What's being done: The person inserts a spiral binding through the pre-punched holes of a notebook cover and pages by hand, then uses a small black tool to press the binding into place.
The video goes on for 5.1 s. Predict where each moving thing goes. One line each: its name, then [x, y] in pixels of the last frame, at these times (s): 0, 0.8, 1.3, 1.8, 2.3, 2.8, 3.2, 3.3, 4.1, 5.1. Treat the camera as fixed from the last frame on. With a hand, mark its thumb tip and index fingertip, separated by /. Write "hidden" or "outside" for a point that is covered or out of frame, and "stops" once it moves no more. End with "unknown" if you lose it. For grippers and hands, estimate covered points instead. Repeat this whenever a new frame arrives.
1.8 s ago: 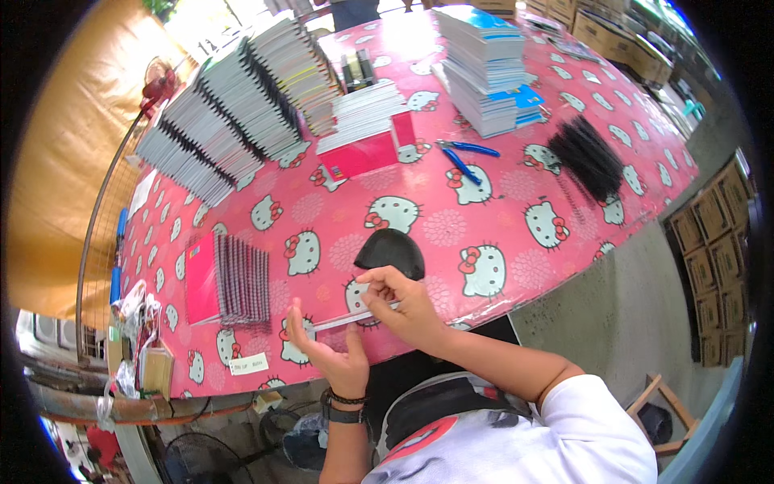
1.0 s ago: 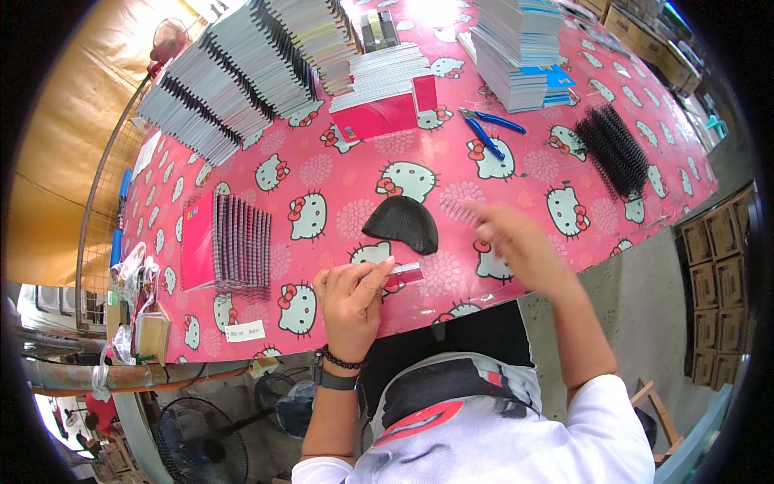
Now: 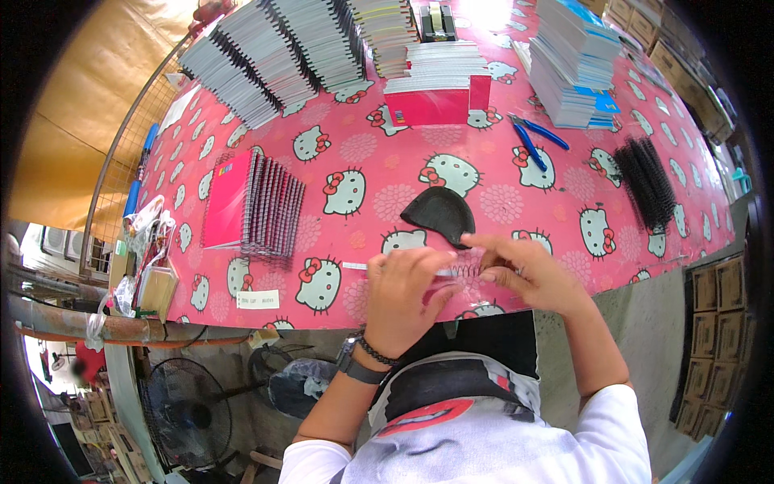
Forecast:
black curved rubber tool: [439, 213] [411, 233] [460, 256] [456, 245] [436, 240] [400, 261] [442, 205] [439, 198] stops
pink notebook: [399, 275] [399, 278] [386, 281] [396, 285] [408, 281] [409, 279] [418, 267] [413, 268] [388, 284] [231, 195]
black spiral coil: [484, 271] [487, 304] [477, 289] [466, 289] [442, 280] [440, 282] [412, 256] [409, 253] [379, 267] [251, 192]
left hand: [453, 283]/[450, 260] [443, 309]/[440, 276] [420, 292]/[407, 280] [420, 292]/[404, 274] [412, 284]/[371, 263] [414, 284]/[375, 264] [404, 270]/[385, 254] [402, 267]/[387, 251] [378, 277]/[367, 267] [227, 235]/[175, 231]
right hand: [484, 274]/[466, 241] [429, 267]/[401, 229] [463, 286]/[456, 255] [463, 291]/[451, 256] [436, 276]/[428, 243] [406, 285]/[393, 256] [416, 255]/[412, 215] [408, 269]/[397, 239] [380, 281]/[375, 258] [447, 89]/[448, 81]

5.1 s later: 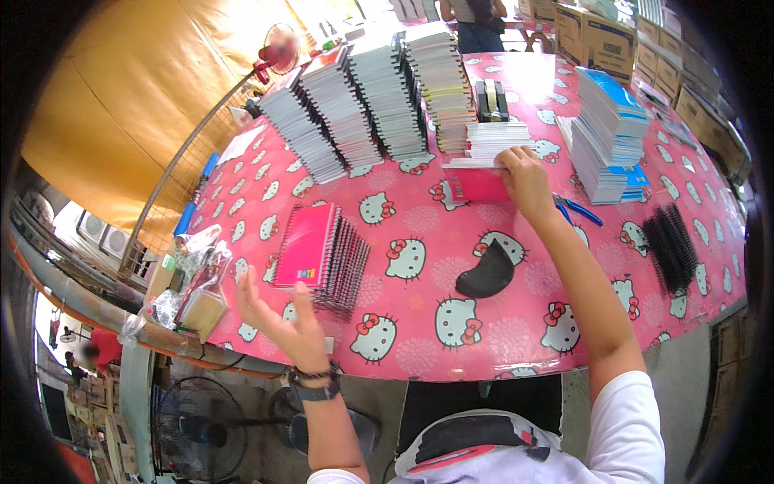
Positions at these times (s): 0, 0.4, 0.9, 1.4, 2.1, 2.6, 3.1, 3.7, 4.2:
pink notebook: [478, 183] [458, 333] [460, 328] [458, 328] [456, 328] [456, 329] [458, 328] [449, 332] [448, 333]
black spiral coil: hidden hidden hidden [645, 255] [526, 313] [524, 325] [533, 306] [523, 340] [518, 353]
left hand: [301, 283]/[251, 269] [458, 338]/[469, 309] [453, 336]/[474, 316] [459, 339]/[474, 320] [464, 334]/[474, 319] [464, 335]/[474, 322] [465, 334]/[473, 320] [485, 349]/[481, 328] [489, 351]/[481, 337]
right hand: [500, 170]/[501, 163] [474, 341]/[474, 318] [650, 259]/[663, 232] [644, 239]/[649, 231] [518, 327]/[508, 312] [519, 336]/[509, 325] [511, 323]/[505, 321] [502, 321]/[494, 287] [481, 304]/[487, 270]

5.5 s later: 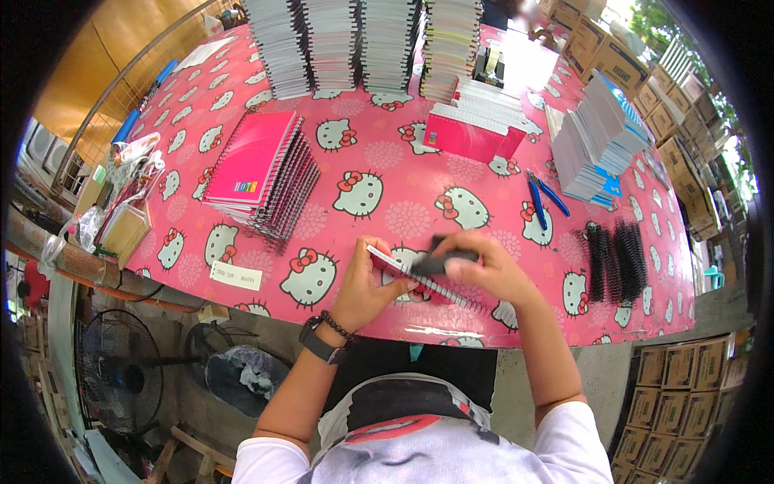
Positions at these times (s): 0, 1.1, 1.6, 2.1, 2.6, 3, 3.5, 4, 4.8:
black curved rubber tool: [443, 258] [490, 223] [490, 223] [490, 223] [440, 231] [425, 228] stops
pink notebook: [409, 277] [436, 271] [427, 282] [227, 136] [263, 150] [247, 149] stops
pink notebook: [463, 139] [463, 139] [463, 139] [463, 139] [463, 139] [465, 133] [421, 285] [425, 278] [421, 278]
black spiral coil: [440, 290] [443, 258] [426, 265] [240, 102] [287, 154] [271, 156] stops
black spiral coil: hidden hidden hidden hidden hidden hidden hidden [591, 251] [491, 286]
left hand: [415, 285]/[385, 254] [426, 273]/[414, 254] [419, 276]/[409, 265] [180, 73]/[188, 70] [302, 160]/[266, 94] [271, 180]/[233, 96] [414, 298]/[439, 272] [419, 289]/[445, 273] [427, 286]/[435, 273]
right hand: [449, 265]/[444, 249] [427, 269]/[432, 242] [435, 272]/[432, 259] [485, 230]/[491, 195] [442, 220]/[449, 197] [486, 129]/[490, 120] [434, 304]/[438, 284] [576, 251]/[586, 241] [480, 295]/[476, 278]

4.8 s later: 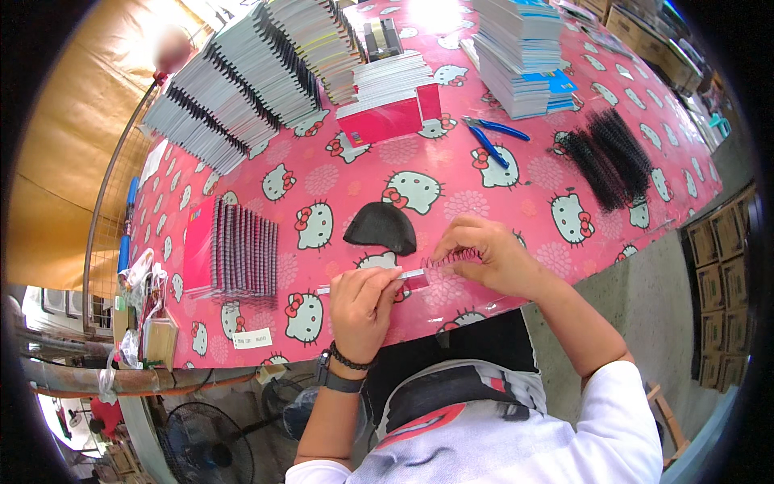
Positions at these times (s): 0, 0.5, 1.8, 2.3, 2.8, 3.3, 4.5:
black curved rubber tool: [382, 226] [382, 226] [397, 215] [436, 270] [455, 216] [450, 215] [412, 278]
pink notebook: [374, 286] [375, 283] [366, 295] [369, 295] [374, 293] [374, 296] [357, 299]
black spiral coil: [461, 257] [456, 258] [473, 289] [477, 297] [470, 279] [463, 283] [464, 297]
left hand: [398, 283]/[397, 270] [400, 283]/[391, 273] [409, 298]/[395, 283] [412, 301]/[392, 290] [416, 297]/[392, 288] [414, 295]/[391, 290] [417, 302]/[396, 291]
right hand: [455, 271]/[440, 257] [449, 271]/[430, 259] [401, 248]/[394, 206] [471, 273]/[434, 269] [454, 241]/[450, 201] [432, 298]/[412, 272] [444, 318]/[424, 282]

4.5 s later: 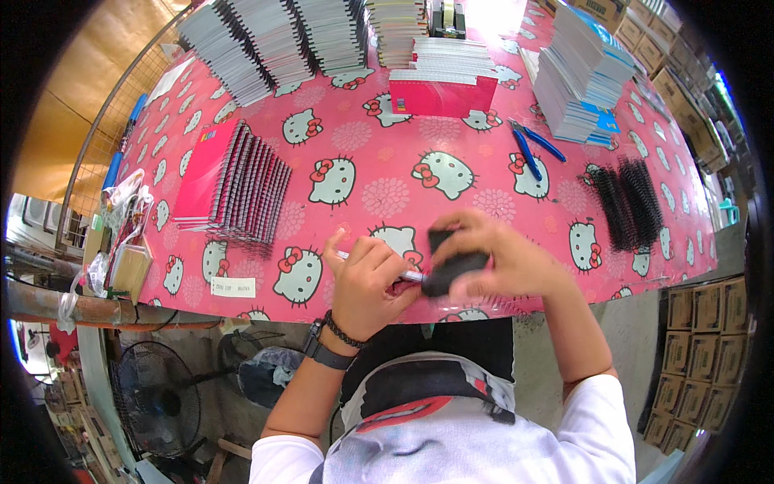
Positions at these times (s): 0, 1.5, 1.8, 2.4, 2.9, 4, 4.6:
black curved rubber tool: [450, 263] [452, 275] [434, 249] [427, 252] [385, 266] [438, 206] [438, 206]
pink notebook: [383, 271] [389, 274] [388, 282] [403, 282] [403, 281] [404, 271] [205, 171]
black spiral coil: [474, 294] [469, 297] [441, 291] [447, 284] [434, 280] [401, 250] [233, 166]
left hand: [424, 287]/[407, 271] [426, 294]/[410, 274] [424, 284]/[376, 228] [412, 287]/[373, 262] [412, 284]/[373, 256] [402, 255]/[392, 244] [191, 200]/[172, 192]
right hand: [463, 310]/[445, 269] [468, 284]/[449, 256] [451, 274]/[442, 246] [431, 274]/[424, 244] [405, 272]/[397, 244] [412, 256]/[410, 228] [467, 225]/[478, 181]

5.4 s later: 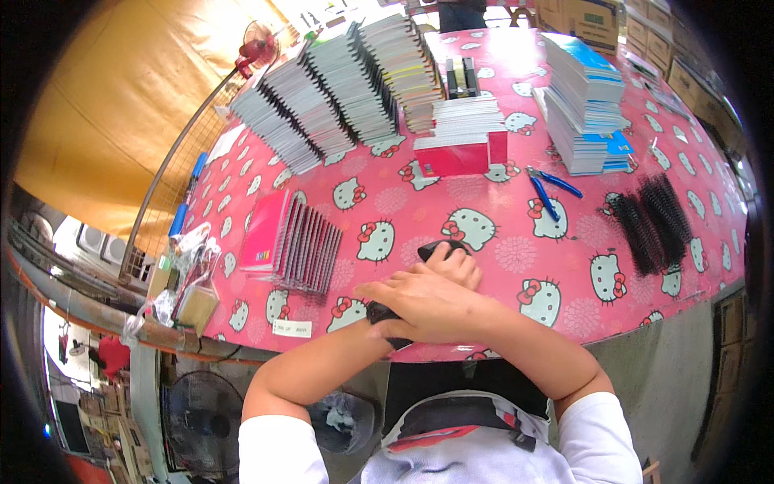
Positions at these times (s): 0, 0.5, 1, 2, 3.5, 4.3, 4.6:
black curved rubber tool: [440, 252] [442, 271] [442, 270] [442, 270] [444, 267] [488, 281] [492, 330]
pink notebook: [452, 160] [452, 159] [452, 153] [435, 312] [431, 314] [443, 318] [442, 322]
black spiral coil: hidden hidden hidden [636, 221] [511, 342] [515, 348] [515, 358]
left hand: [461, 287]/[460, 275] [443, 166]/[443, 154] [438, 145]/[438, 136] [449, 318]/[465, 296] [487, 341]/[479, 324] [466, 336]/[445, 320] [463, 342]/[443, 323]
right hand: [388, 338]/[357, 288] [447, 252]/[447, 228] [498, 257]/[495, 247] [631, 197]/[625, 180] [472, 286]/[440, 251] [518, 286]/[498, 272] [489, 340]/[492, 302]

